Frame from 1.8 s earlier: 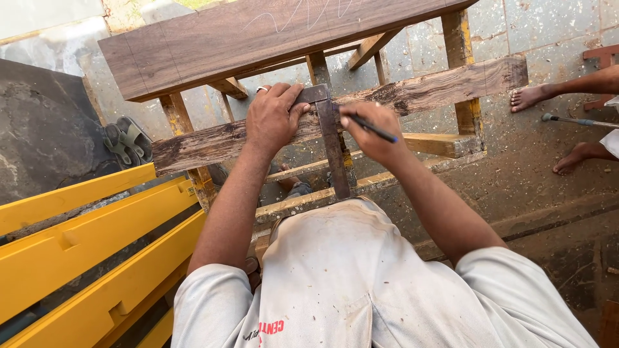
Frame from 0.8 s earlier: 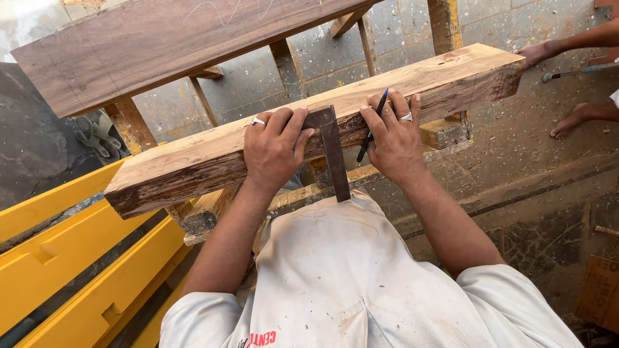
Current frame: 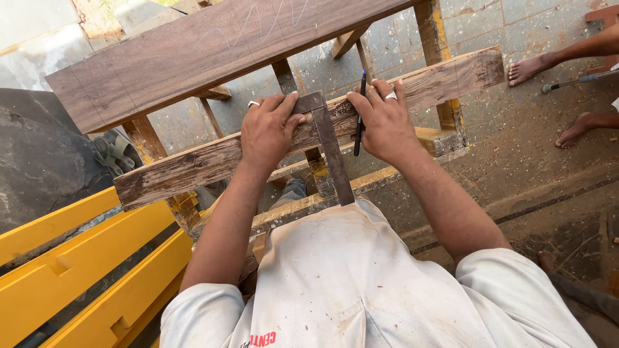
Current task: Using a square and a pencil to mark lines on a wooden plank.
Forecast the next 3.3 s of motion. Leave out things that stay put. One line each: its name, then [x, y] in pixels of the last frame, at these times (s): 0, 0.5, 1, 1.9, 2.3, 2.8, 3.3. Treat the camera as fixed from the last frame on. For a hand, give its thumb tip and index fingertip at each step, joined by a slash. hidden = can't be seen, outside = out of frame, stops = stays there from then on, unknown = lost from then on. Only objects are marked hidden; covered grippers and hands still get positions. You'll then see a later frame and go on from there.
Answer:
dark metal try square: [327, 137] [327, 134] [326, 130] [240, 187] [193, 153] [195, 175] [191, 179]
black pen with blue ends: [361, 113] [366, 111] [361, 96] [286, 168] [302, 137] [302, 144] [303, 144]
rough-edged wooden plank: [314, 129] [310, 129] [310, 129] [310, 129] [293, 143] [282, 140] [279, 139]
left hand: [305, 120]/[294, 94] [305, 117]/[294, 91] [305, 113]/[292, 87] [225, 128]/[193, 112] [245, 137]/[239, 118] [254, 142]/[228, 135] [239, 139]/[219, 133]
right hand: [362, 127]/[354, 94] [339, 105]/[337, 96] [335, 99]/[334, 97] [273, 189]/[272, 156] [294, 161]/[289, 124] [293, 159]/[283, 128] [293, 158]/[284, 128]

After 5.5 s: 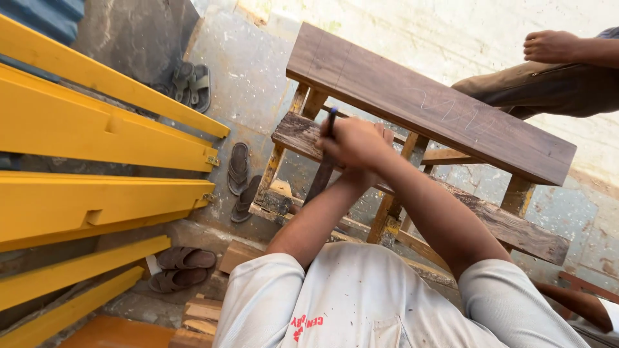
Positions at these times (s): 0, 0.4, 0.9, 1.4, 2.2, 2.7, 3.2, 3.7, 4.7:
dark metal try square: [324, 172] [348, 139] [357, 126] [341, 101] [353, 125] [335, 140] [316, 130] [319, 132] [323, 116]
black pen with blue ends: [330, 126] [352, 171] [456, 260] [465, 281] [452, 157] [447, 178] [449, 181] [449, 181] [444, 163]
rough-edged wooden plank: [416, 189] [416, 189] [416, 189] [416, 189] [437, 165] [425, 171] [419, 169] [414, 169] [410, 165]
left hand: [371, 138]/[374, 135] [399, 154]/[394, 139] [362, 131]/[348, 124] [340, 104]/[331, 99] [414, 126]/[401, 118] [401, 147]/[393, 129] [383, 137]/[376, 119] [384, 136]/[376, 118] [383, 119]/[370, 110]
right hand: [324, 145]/[332, 149] [338, 174]/[345, 170] [447, 252]/[448, 251] [458, 272]/[459, 270] [414, 177]/[441, 150] [421, 184]/[441, 165] [421, 182]/[442, 166] [418, 187]/[442, 167] [407, 184]/[434, 153]

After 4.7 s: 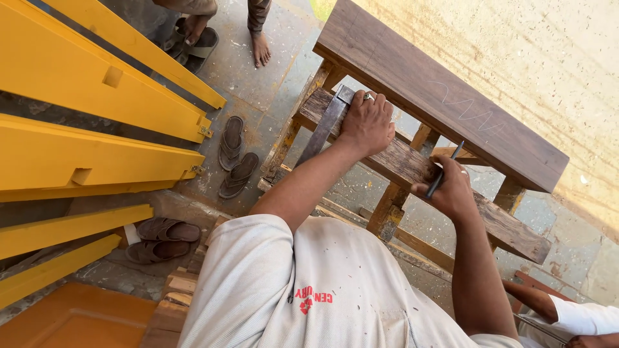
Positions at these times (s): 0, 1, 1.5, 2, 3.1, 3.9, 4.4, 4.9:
dark metal try square: [330, 117] [323, 137] [349, 123] [468, 263] outside [473, 271] [487, 275] [493, 271]
black pen with blue ends: [445, 169] [333, 92] [485, 141] [462, 279] outside [474, 298] [522, 312] [534, 308]
rough-edged wooden plank: [411, 169] [424, 173] [424, 173] [424, 173] [388, 204] [362, 226] stops
left hand: [388, 123]/[376, 114] [396, 120]/[382, 93] [417, 138]/[410, 131] [500, 307]/[525, 261] [386, 213]/[394, 179] [461, 265]/[472, 241] [478, 256]/[485, 237] [480, 254]/[486, 239]
right hand: [408, 187]/[435, 159] [320, 110]/[331, 112] [467, 138]/[461, 131] [465, 269]/[470, 267] outside [461, 289]/[470, 285] [515, 303]/[513, 297] [525, 291]/[521, 287]

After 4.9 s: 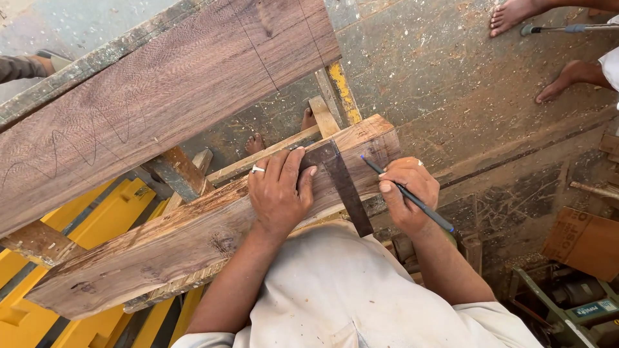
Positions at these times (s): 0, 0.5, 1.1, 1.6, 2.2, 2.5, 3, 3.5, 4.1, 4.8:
dark metal try square: [340, 177] [343, 178] [345, 184] [347, 189] [357, 172] [369, 161] [375, 144] [374, 153] [370, 152] [327, 177]
black pen with blue ends: [407, 194] [390, 194] [410, 230] [412, 206] [393, 114] [402, 127] [431, 140] [415, 154] [406, 138] [432, 189]
left hand: [313, 168]/[300, 148] [315, 167]/[301, 148] [316, 169]/[300, 152] [318, 172]/[301, 158] [328, 157]/[312, 139] [340, 146]/[327, 125] [341, 141]/[333, 117] [338, 140]/[330, 118] [334, 138]/[323, 116] [279, 171]/[264, 151]
right hand: [382, 183]/[385, 170] [370, 180]/[369, 170] [384, 213]/[381, 204] [386, 196]/[382, 192] [386, 107]/[377, 113] [395, 112]/[387, 105] [420, 133]/[415, 110] [394, 140]/[396, 128] [387, 137]/[382, 131] [412, 179]/[418, 161]

